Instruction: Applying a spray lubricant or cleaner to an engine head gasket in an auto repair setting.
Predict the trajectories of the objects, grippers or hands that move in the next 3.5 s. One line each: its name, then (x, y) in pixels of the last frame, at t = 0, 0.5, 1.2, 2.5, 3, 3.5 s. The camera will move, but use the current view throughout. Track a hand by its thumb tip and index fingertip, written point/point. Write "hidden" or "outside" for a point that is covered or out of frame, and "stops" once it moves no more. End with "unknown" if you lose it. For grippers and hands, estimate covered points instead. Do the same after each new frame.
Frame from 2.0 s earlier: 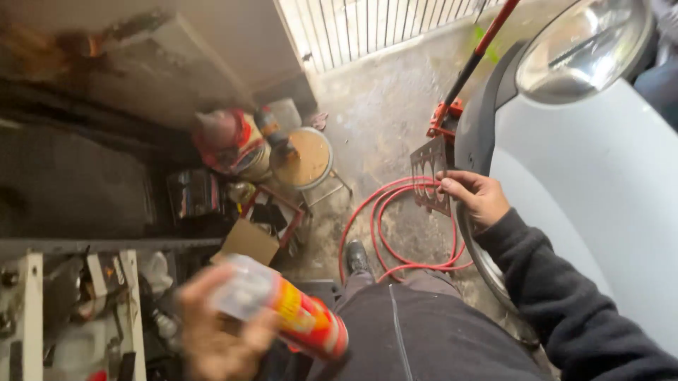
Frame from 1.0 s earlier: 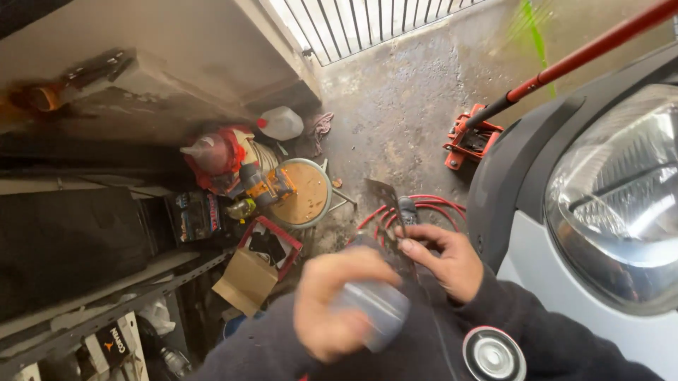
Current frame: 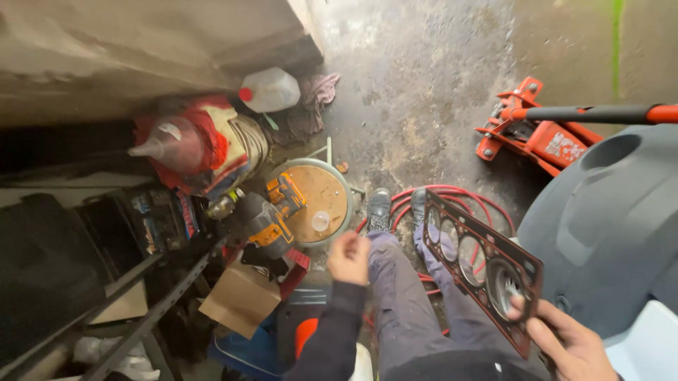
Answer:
black engine head gasket: (477, 262) (530, 212) outside outside outside outside
red and yellow spray can: (509, 288) outside outside hidden hidden hidden
left hand: (367, 244)/(356, 240) outside unknown
right hand: (533, 325)/(520, 304) (593, 253)/(567, 228) outside outside outside unknown

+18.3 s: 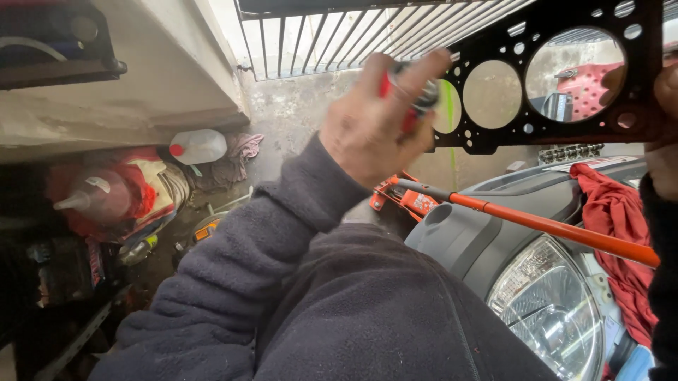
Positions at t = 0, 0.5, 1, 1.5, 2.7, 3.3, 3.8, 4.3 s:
red and yellow spray can: (409, 97) (438, 187) (438, 193) (448, 119) (445, 85) (442, 138) (476, 163) (481, 158)
left hand: (427, 112)/(433, 53) (441, 213)/(483, 180) (435, 222)/(479, 191) (458, 148)/(501, 88) (462, 113)/(482, 43) (453, 159)/(482, 105) (490, 201)/(542, 163) (497, 196)/(541, 154)
right hand: (661, 81)/(638, 84) (656, 88)/(634, 90) (673, 87)/(661, 91) (667, 89)/(659, 88) (643, 84)/(664, 81) (660, 81)/(674, 86) (653, 76)/(665, 77) (642, 79)/(656, 77)

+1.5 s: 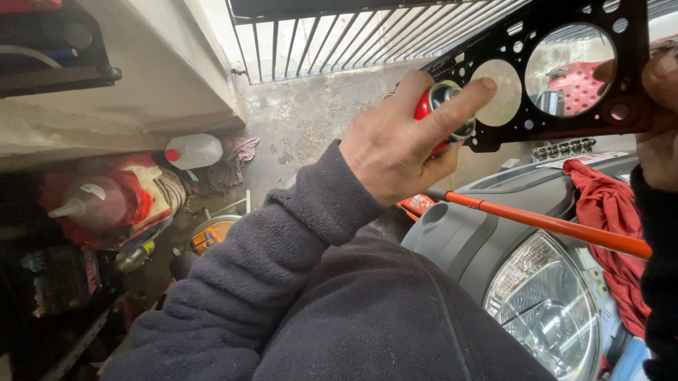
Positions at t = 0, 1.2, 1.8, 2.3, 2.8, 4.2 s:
black engine head gasket: (524, 83) (510, 88) (515, 80) (515, 74) (508, 79) (557, 83)
red and yellow spray can: (441, 119) (437, 85) (435, 137) (469, 161) (474, 156) (549, 197)
left hand: (451, 147)/(490, 87) (454, 112)/(470, 43) (446, 158)/(473, 104) (483, 198)/(534, 160) (490, 193)/(532, 151) (609, 187)/(610, 66)
right hand: (653, 86)/(646, 84) (630, 80)/(650, 77) (646, 78)/(659, 82) (639, 72)/(651, 73) (628, 76)/(642, 74) outside/(659, 105)

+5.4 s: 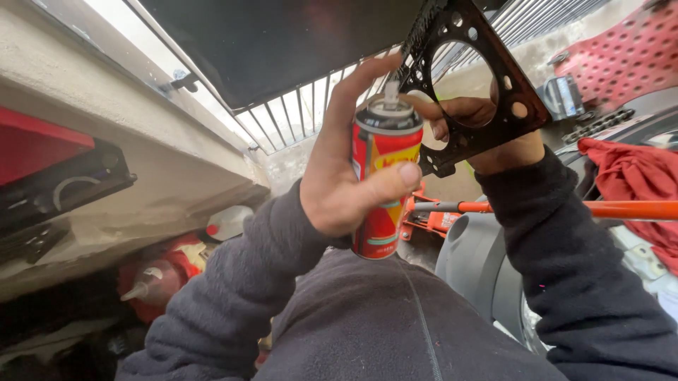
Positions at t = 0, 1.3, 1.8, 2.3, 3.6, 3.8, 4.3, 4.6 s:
black engine head gasket: (450, 90) (459, 28) (466, 25) (495, 19) (470, 45) (471, 37) (471, 15) (489, 37)
red and yellow spray can: (383, 178) (421, 147) (423, 120) (392, 75) (331, 73) (363, 45) (412, 85) (364, 60)
left hand: (413, 174)/(386, 71) (457, 179)/(481, 143) (450, 151)/(467, 106) (425, 91)/(398, 27) (357, 76)/(316, 12) (382, 44)/outside (445, 118)/(455, 61) (393, 85)/(347, 18)
right hand: (523, 100)/(436, 105) (513, 36)/(453, 55) (527, 45)/(470, 68) (504, 43)/(470, 15) (519, 45)/(472, 73) (518, 43)/(469, 73) (520, 39)/(466, 64) (522, 39)/(472, 56)

